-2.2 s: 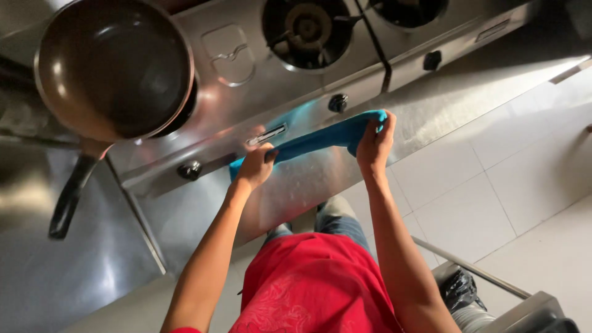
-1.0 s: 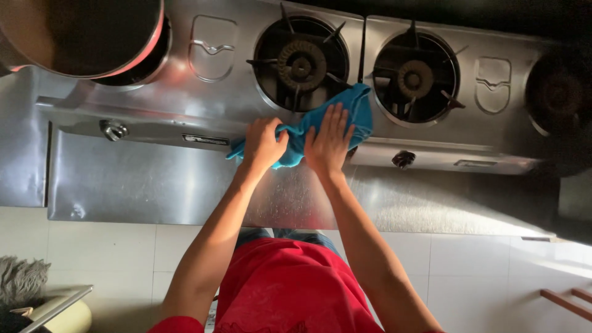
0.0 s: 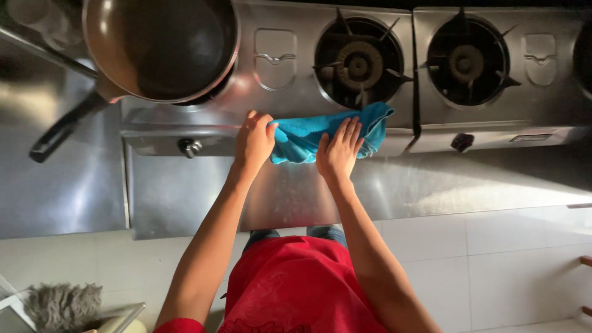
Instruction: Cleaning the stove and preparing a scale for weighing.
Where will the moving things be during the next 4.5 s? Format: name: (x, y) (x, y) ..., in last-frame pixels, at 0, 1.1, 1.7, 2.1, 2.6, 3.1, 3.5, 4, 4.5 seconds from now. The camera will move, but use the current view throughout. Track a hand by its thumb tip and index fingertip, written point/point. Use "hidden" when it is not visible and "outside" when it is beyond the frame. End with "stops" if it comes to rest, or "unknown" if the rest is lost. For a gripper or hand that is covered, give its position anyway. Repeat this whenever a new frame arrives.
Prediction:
blue cleaning cloth: (324, 134) (342, 137) (350, 135) (350, 127) (249, 158) (244, 168) stops
brown frying pan with black handle: (162, 39) (162, 39) (162, 39) (162, 39) (162, 39) (168, 37) (157, 43) (170, 48) (180, 61)
left hand: (277, 124)/(273, 122) (348, 133)/(349, 128) (362, 138)/(354, 123) (342, 128)/(339, 119) (212, 160)/(201, 144) (100, 141)/(102, 131) (100, 132)/(113, 130) (177, 128)/(188, 128) (249, 121)/(257, 126)
right hand: (325, 134)/(349, 117) (383, 140)/(380, 124) (398, 135)/(393, 116) (382, 134)/(383, 127) (251, 145)/(252, 130) (126, 106)/(126, 111) (109, 111)/(102, 115) (191, 142)/(197, 132) (268, 167)/(275, 130)

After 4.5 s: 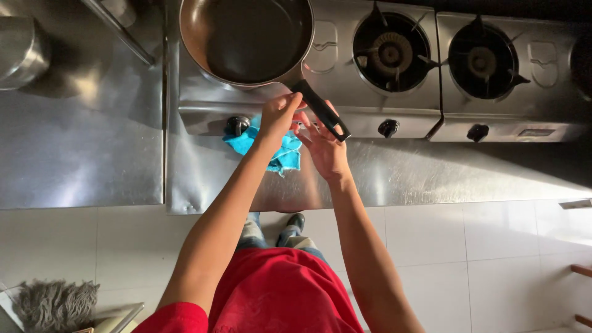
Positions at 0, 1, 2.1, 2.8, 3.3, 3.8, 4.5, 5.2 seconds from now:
brown frying pan with black handle: (247, 30) (324, 55) outside outside outside outside outside outside
left hand: (299, 93)/(303, 100) (229, 34)/(229, 29) (525, 323)/(518, 316) outside outside outside outside outside
right hand: (321, 132)/(325, 100) (388, 156)/(377, 145) outside outside outside outside outside outside

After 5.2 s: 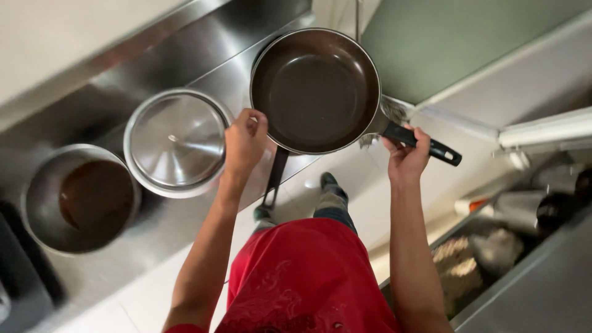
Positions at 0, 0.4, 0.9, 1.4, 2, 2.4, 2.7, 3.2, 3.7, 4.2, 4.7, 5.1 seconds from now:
brown frying pan with black handle: (315, 91) (307, 67) (301, 69) (292, 83) (292, 83) (292, 83) hidden hidden hidden hidden hidden hidden
left hand: (262, 117)/(260, 117) (273, 103)/(269, 103) (271, 112)/(272, 116) (299, 96)/(298, 100) (249, 228)/(242, 229) outside outside outside outside outside outside outside
right hand: (420, 131)/(410, 129) (400, 66)/(388, 69) (379, 47)/(368, 54) (366, 64)/(363, 84) (256, 176)/(248, 173) outside outside outside outside outside outside outside

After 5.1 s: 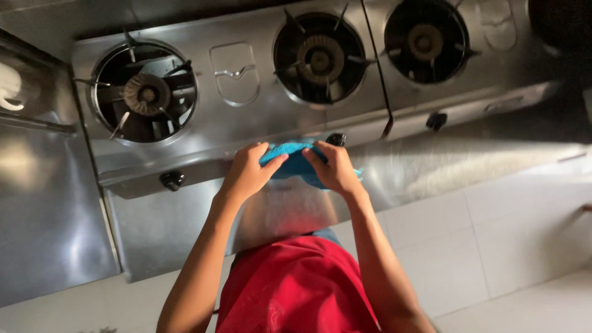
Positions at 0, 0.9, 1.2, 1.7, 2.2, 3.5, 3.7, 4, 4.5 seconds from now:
blue cleaning cloth: (298, 161) (261, 117) (245, 92) (247, 111) (233, 136) (130, 157) (134, 161) (185, 150) (295, 137)
left hand: (284, 157)/(265, 158) (210, 135)/(204, 128) (201, 135)/(203, 128) (209, 143)/(203, 128) (109, 162)/(77, 154) (81, 168)/(69, 151) (73, 161)/(64, 151) (142, 156)/(138, 148) (244, 133)/(248, 127)
right hand: (305, 152)/(313, 157) (224, 141)/(227, 119) (214, 87)/(212, 61) (215, 113)/(214, 85) (207, 151)/(204, 130) (104, 166)/(83, 139) (118, 182)/(94, 163) (177, 178)/(158, 162) (309, 142)/(294, 132)

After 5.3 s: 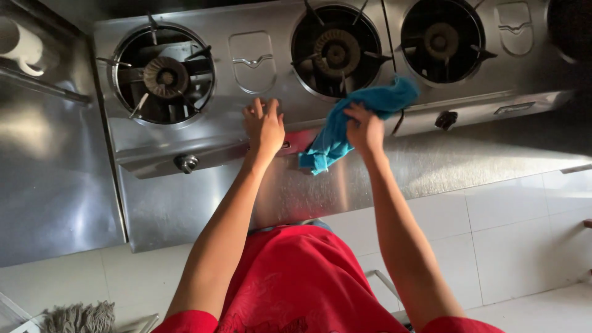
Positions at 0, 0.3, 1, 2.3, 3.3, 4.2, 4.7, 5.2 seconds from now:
blue cleaning cloth: (353, 118) (310, 120) (396, 99) (399, 99) (404, 98) (409, 73) (420, 91) (435, 103)
left hand: (283, 118)/(276, 106) (262, 106)/(259, 103) (298, 88)/(296, 94) (321, 70)/(311, 65) (395, 96)/(392, 85) (388, 92)/(386, 82) (392, 128)/(397, 99) (387, 122)/(401, 100)
right hand: (354, 120)/(346, 110) (280, 131)/(274, 120) (435, 84)/(434, 70) (396, 105)/(389, 94) (416, 90)/(409, 78) (387, 100)/(389, 76) (403, 110)/(401, 88) (407, 137)/(420, 102)

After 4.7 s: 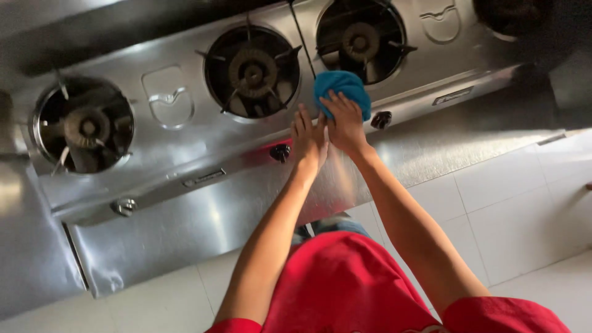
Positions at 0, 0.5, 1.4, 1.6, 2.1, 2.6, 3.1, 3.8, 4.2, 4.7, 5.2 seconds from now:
blue cleaning cloth: (342, 94) (361, 104) (359, 99) (361, 101) (361, 98) (363, 102) (360, 100) (361, 100) (368, 96) (474, 54) (532, 58)
left hand: (326, 135)/(323, 105) (324, 127)/(331, 104) (333, 142)/(330, 105) (331, 143)/(328, 107) (324, 141)/(324, 104) (323, 128)/(324, 111) (321, 127)/(321, 112) (326, 126)/(321, 109) (340, 121)/(336, 108) (464, 95)/(460, 66) (498, 67)/(498, 57)
right hand: (331, 116)/(323, 95) (342, 141)/(345, 106) (347, 139)/(346, 106) (346, 139)/(344, 106) (345, 138)/(344, 104) (338, 134)/(345, 105) (337, 131)/(344, 103) (336, 129)/(344, 103) (353, 123)/(354, 104) (462, 78)/(463, 62) (546, 61)/(548, 44)

